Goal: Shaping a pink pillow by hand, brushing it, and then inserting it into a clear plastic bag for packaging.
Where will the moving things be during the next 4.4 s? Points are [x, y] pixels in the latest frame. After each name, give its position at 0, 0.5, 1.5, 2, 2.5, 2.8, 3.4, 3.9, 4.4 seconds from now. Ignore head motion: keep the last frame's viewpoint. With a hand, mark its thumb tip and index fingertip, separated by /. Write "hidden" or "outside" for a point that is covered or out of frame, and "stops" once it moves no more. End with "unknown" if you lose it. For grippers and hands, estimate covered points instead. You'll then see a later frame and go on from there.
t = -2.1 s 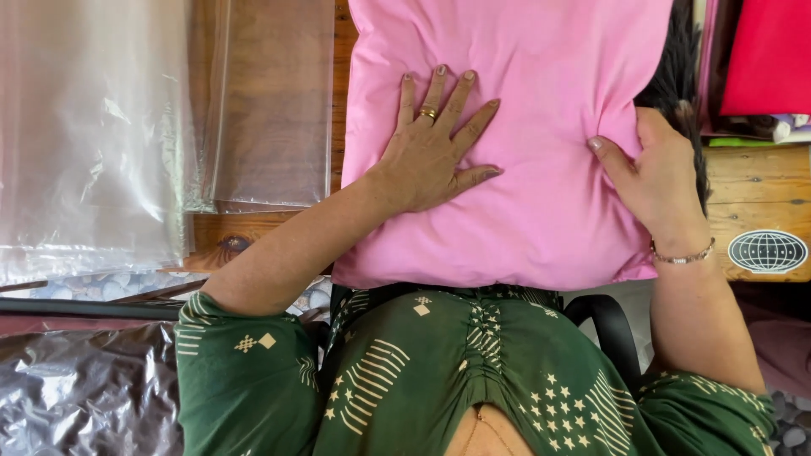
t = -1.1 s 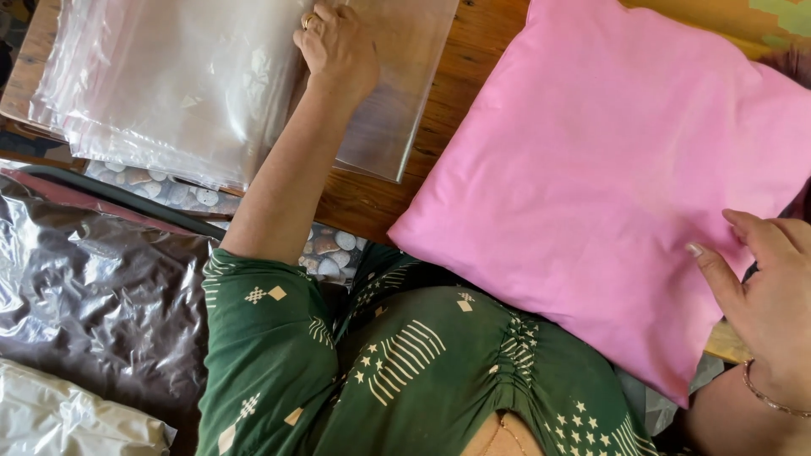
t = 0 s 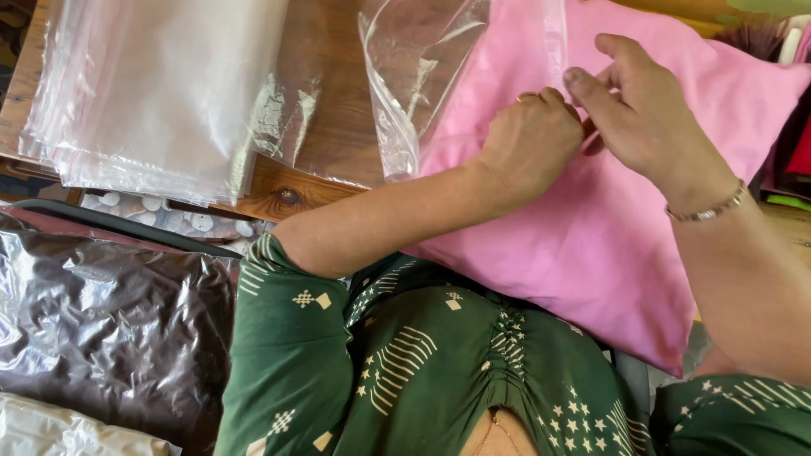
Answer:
pink pillow: [602, 171] [595, 173] [588, 196] [629, 166] [737, 207] [652, 211] [640, 222] [641, 173] [626, 167]
clear plastic zip bag: [456, 70] [430, 93] [401, 80] [412, 84] [418, 111] [406, 102] [437, 77] [444, 73] [467, 68]
left hand: [545, 121]/[550, 121] [519, 56]/outside [541, 192]/[543, 140] [483, 79]/[496, 59] [519, 171]/[537, 133] [495, 117]/[502, 98] [573, 94]/[576, 118] [486, 148]/[460, 129] [551, 177]/[566, 138]
right hand: [569, 80]/[590, 47] [581, 109]/[562, 101] [530, 259]/[598, 168] [650, 180]/[662, 139] [762, 224]/[761, 210] [690, 214]/[658, 191] [650, 197]/[635, 201] [670, 153]/[676, 119] [626, 143]/[633, 155]

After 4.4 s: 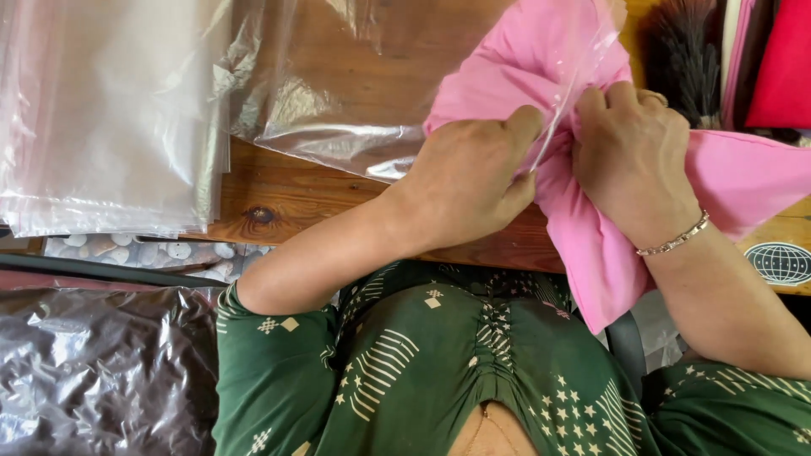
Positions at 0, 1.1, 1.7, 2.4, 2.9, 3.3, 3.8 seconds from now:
pink pillow: [596, 146] [569, 136] [539, 140] [549, 148] [525, 135] [517, 142] [493, 95]
clear plastic zip bag: [424, 70] [372, 77] [373, 72] [403, 87] [393, 82] [397, 83] [426, 73]
left hand: [524, 167]/[534, 127] [541, 81]/[537, 16] [556, 81]/[553, 7] [618, 92]/[607, 18] [614, 89]/[586, 68] [599, 83]/[570, 75] [719, 97]/[672, 90]
right hand: [592, 121]/[600, 133] [669, 123]/[740, 70] [569, 200]/[582, 159] [606, 178]/[592, 193] [587, 168]/[656, 103] [566, 282]/[616, 161] [566, 159]/[580, 162]

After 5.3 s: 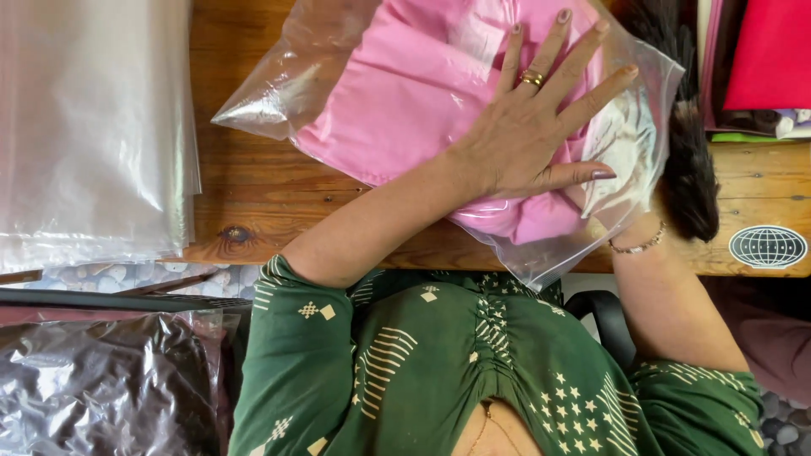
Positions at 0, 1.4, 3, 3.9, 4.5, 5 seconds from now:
pink pillow: [463, 101] [438, 91] [456, 111] [461, 107] [481, 99] [455, 101]
clear plastic zip bag: [463, 108] [472, 102] [482, 115] [488, 112] [500, 104] [468, 100]
left hand: [609, 172]/[630, 70] [565, 86]/outside [568, 97]/outside [564, 107]/[540, 0] [561, 102]/[536, 9] [576, 125]/[581, 36]
right hand: [571, 161]/[557, 138] [629, 66]/[631, 71] [639, 51]/[622, 44] [633, 87]/[623, 95] [639, 100]/[656, 99] [540, 182]/[549, 181]

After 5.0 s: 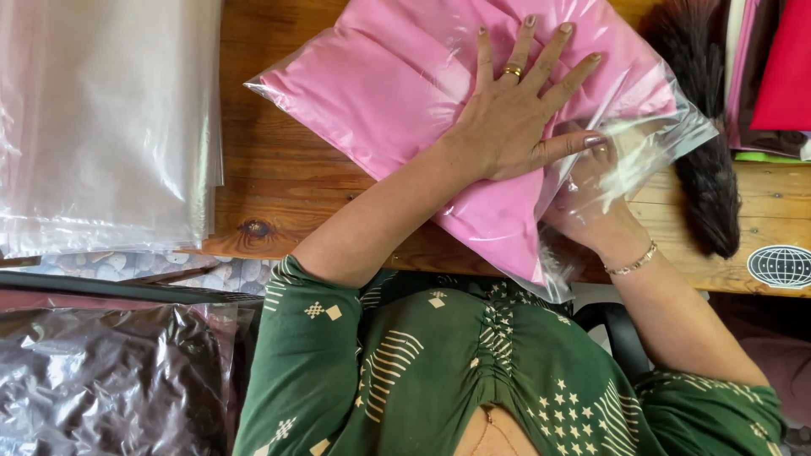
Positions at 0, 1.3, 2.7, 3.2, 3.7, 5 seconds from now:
clear plastic zip bag: [488, 108] [482, 112] [486, 109] [497, 122] [506, 121] [506, 108]
left hand: [595, 137]/[601, 52] [566, 95]/[566, 44] [579, 104]/[567, 44] [595, 115]/[553, 50] [508, 75]/outside [521, 70]/outside
right hand: [552, 189]/[562, 189] [526, 230]/[536, 227] [601, 136]/[602, 98] [627, 194]/[622, 191] [531, 161]/[567, 64] [515, 131]/[539, 62]

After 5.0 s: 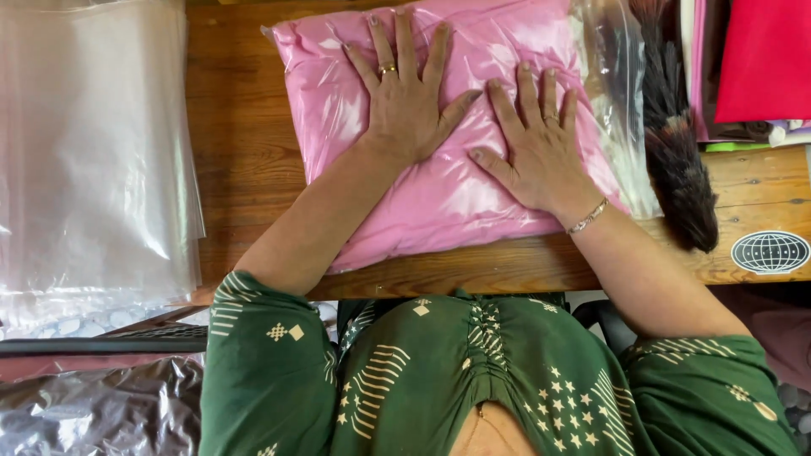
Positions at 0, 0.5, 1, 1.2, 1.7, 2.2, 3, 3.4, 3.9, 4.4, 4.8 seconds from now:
pink pillow: [444, 133] [479, 167] [460, 148] [466, 170] [466, 176] [459, 169] [459, 169] [450, 172] [442, 164] [439, 160] [444, 157]
clear plastic zip bag: [466, 129] [501, 164] [482, 145] [490, 166] [489, 173] [480, 169] [480, 169] [469, 173] [460, 166] [460, 162] [465, 158]
left hand: [476, 91]/[444, 22] [446, 120]/[403, 47] [444, 80]/[398, 15] [456, 130]/[413, 56] [455, 139]/[417, 68] [412, 92]/[386, 30] [498, 175]/[455, 77] [498, 203]/[473, 124] [495, 197]/[474, 123] [494, 189]/[475, 113] [484, 167]/[470, 102]
right hand: [473, 154]/[492, 81] [547, 169]/[565, 123] [471, 66]/[492, 9] [481, 119]/[507, 51] [480, 126]/[507, 63] [490, 110]/[517, 38] [498, 92]/[518, 23] [511, 102]/[536, 49] [513, 104]/[539, 51] [514, 95]/[540, 42] [517, 85]/[544, 33]

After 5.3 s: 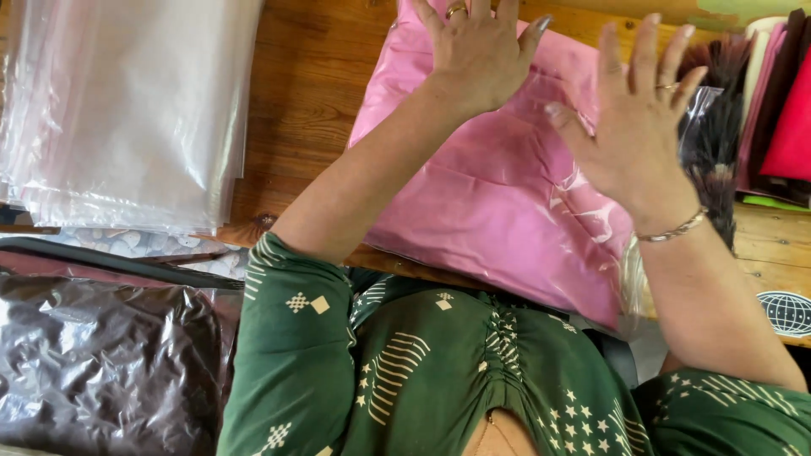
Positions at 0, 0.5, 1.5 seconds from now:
left hand: [540, 26]/outside [526, 46]/outside [524, 58]/[496, 10]
right hand: [552, 102]/[614, 26] [512, 115]/[555, 60] [511, 124]/[555, 67]

